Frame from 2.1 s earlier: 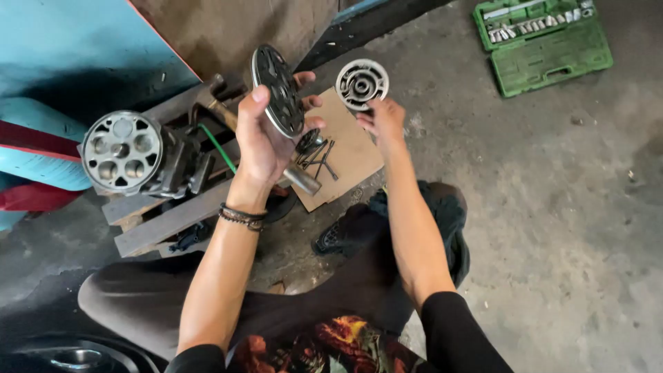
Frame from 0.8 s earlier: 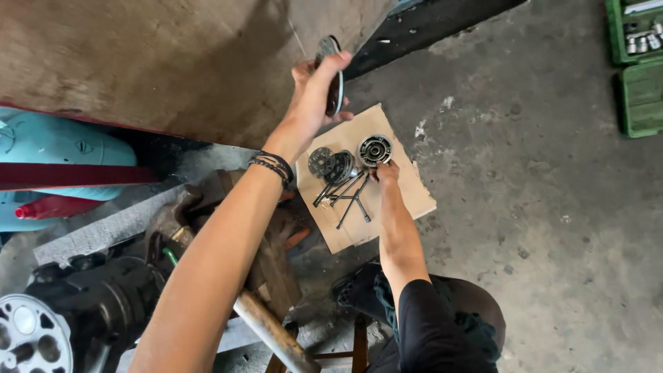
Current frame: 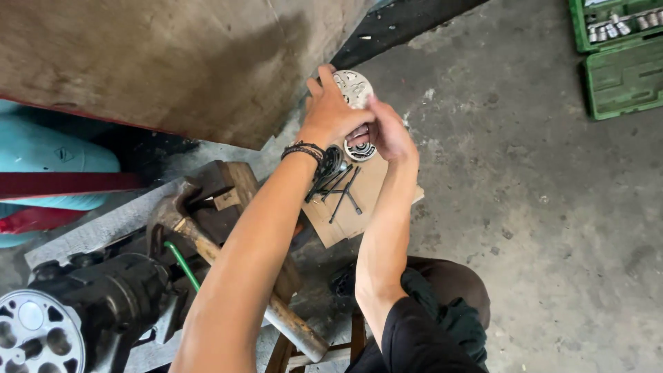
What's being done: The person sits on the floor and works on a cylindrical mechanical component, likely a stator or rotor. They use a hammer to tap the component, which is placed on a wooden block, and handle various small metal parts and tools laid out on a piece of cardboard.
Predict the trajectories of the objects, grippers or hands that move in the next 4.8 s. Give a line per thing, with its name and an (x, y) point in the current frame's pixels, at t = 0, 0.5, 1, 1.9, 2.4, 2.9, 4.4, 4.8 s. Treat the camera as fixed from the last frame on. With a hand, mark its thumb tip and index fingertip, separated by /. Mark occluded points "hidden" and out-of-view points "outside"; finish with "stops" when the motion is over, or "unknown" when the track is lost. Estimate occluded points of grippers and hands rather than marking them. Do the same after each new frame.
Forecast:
round perforated metal valve plate: (350, 91) (363, 117) (360, 135) (363, 135) (356, 131) hidden hidden hidden
left hand: (372, 115)/(328, 68) (349, 109)/(315, 69) (340, 124)/(330, 114) (344, 129)/(333, 117) (348, 119)/(338, 106) (355, 100)/(356, 96) (120, 313)/(51, 286) (112, 307)/(69, 286)
right hand: (372, 98)/(357, 112) (365, 122)/(366, 124) (362, 142)/(366, 145) (362, 149)/(366, 154) (369, 152)/(369, 154) (391, 124)/(387, 123) (126, 297)/(98, 272) (128, 293)/(107, 262)

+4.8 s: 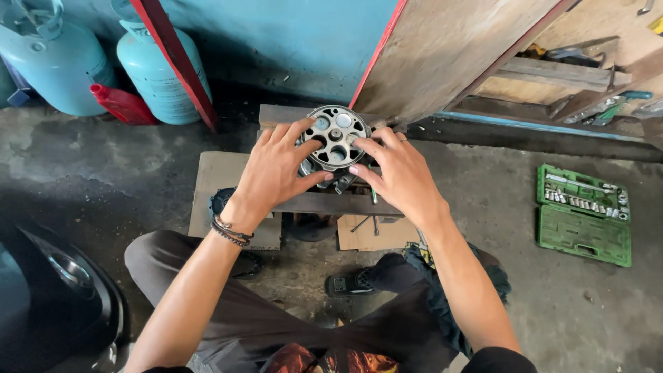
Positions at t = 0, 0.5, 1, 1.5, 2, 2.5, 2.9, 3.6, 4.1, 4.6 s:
cylindrical metal compressor body: (335, 143) (335, 143) (342, 148) (337, 148) (340, 143) (341, 145) (344, 147) (342, 144) (365, 113) (353, 135)
left hand: (329, 174)/(317, 145) (321, 175)/(313, 149) (346, 185)/(328, 110) (341, 188)/(311, 107) (333, 182)/(302, 127) (335, 185)/(317, 140) (336, 185)/(311, 136) (341, 187)/(311, 134) (355, 167)/(326, 100) (344, 127)/(324, 65)
right hand: (356, 169)/(355, 145) (354, 170)/(357, 145) (380, 197)/(398, 168) (343, 193)/(386, 146) (335, 181)/(373, 149) (336, 183)/(373, 152) (342, 183)/(375, 149) (346, 183)/(379, 139) (366, 161)/(408, 115) (372, 172)/(395, 138)

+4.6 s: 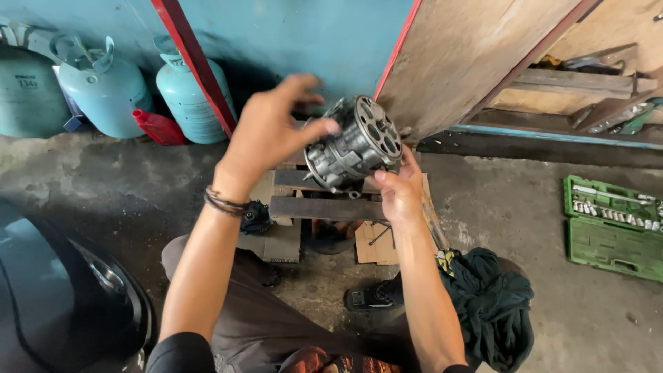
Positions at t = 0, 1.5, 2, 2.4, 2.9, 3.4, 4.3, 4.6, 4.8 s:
cylindrical metal compressor body: (353, 143) (284, 158) (279, 167) (285, 161) (338, 169) (412, 148) (395, 145) (404, 156) (399, 148)
thin black rubber O-ring: (341, 167) (341, 167) (339, 158) (475, 128) (434, 197) (420, 221) (420, 230) stops
left hand: (338, 128)/(320, 80) (241, 178)/(262, 159) (238, 192)/(255, 165) (249, 183)/(264, 161) (305, 185)/(316, 160) (373, 149)/(391, 136) (375, 150)/(381, 133) (370, 152)/(382, 141) (362, 146)/(375, 137)
right hand: (372, 174)/(391, 144) (345, 186)/(349, 171) (337, 186)/(341, 179) (496, 141)/(491, 139) (467, 213)/(463, 213) (417, 232)/(415, 231) (385, 260)/(383, 262) (446, 232)/(445, 229) (519, 191)/(524, 192)

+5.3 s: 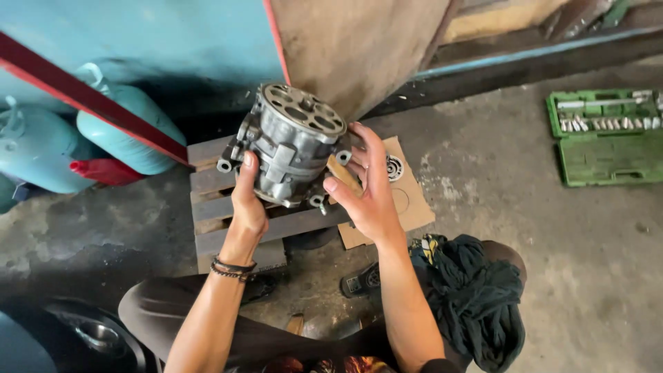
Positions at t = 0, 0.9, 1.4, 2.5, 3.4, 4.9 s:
cylindrical metal compressor body: (290, 145) (255, 179) (264, 172) (270, 166) (264, 179) (243, 169)
left hand: (251, 147)/(259, 134) (223, 205)/(230, 174) (239, 201)/(244, 171) (266, 212)/(239, 153) (279, 228)/(248, 153) (261, 214)/(228, 149)
right hand: (321, 182)/(353, 127) (270, 212)/(290, 188) (283, 200)/(297, 179) (296, 186)/(301, 163) (292, 197)/(296, 176) (259, 194)/(270, 194)

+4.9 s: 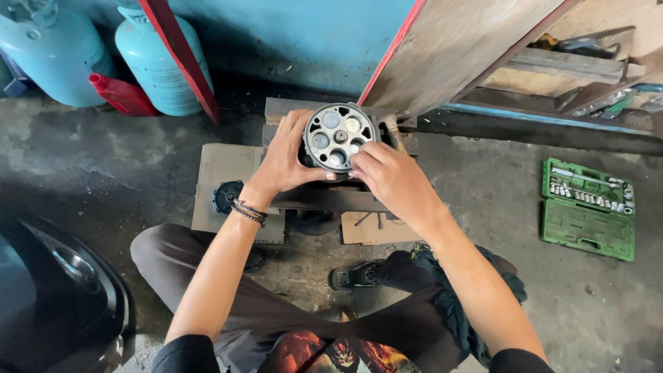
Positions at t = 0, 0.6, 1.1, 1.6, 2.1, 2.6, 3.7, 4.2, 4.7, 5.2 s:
left hand: (340, 186)/(324, 116) (340, 183)/(325, 116) (338, 182)/(323, 116) (341, 175)/(326, 103) (337, 170)/(327, 101) (332, 170)/(330, 102) (336, 167)/(333, 93) (333, 162)/(331, 96) stops

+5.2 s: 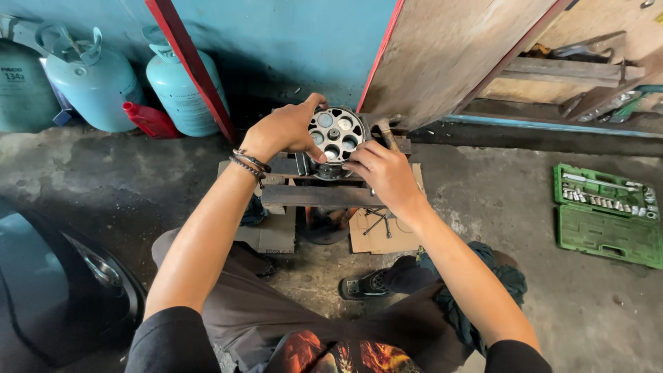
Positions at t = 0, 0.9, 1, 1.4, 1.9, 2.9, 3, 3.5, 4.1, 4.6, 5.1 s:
left hand: (326, 164)/(321, 106) (321, 157)/(316, 106) (323, 158)/(314, 107) (324, 159)/(311, 109) (326, 160)/(312, 111) (328, 160)/(314, 112) (329, 161)/(314, 113) (328, 163)/(319, 116) (326, 168)/(317, 124) (326, 169)/(315, 126) (324, 171)/(314, 128)
right hand: (346, 159)/(354, 162) (346, 162)/(356, 156) (349, 154)/(359, 141) (365, 120)/(363, 118) (365, 120)/(368, 117) (363, 121)/(367, 114) (363, 124)/(366, 123) (363, 116)/(366, 114) (364, 125)/(370, 124) (345, 113)/(342, 115) (338, 125)/(339, 123)

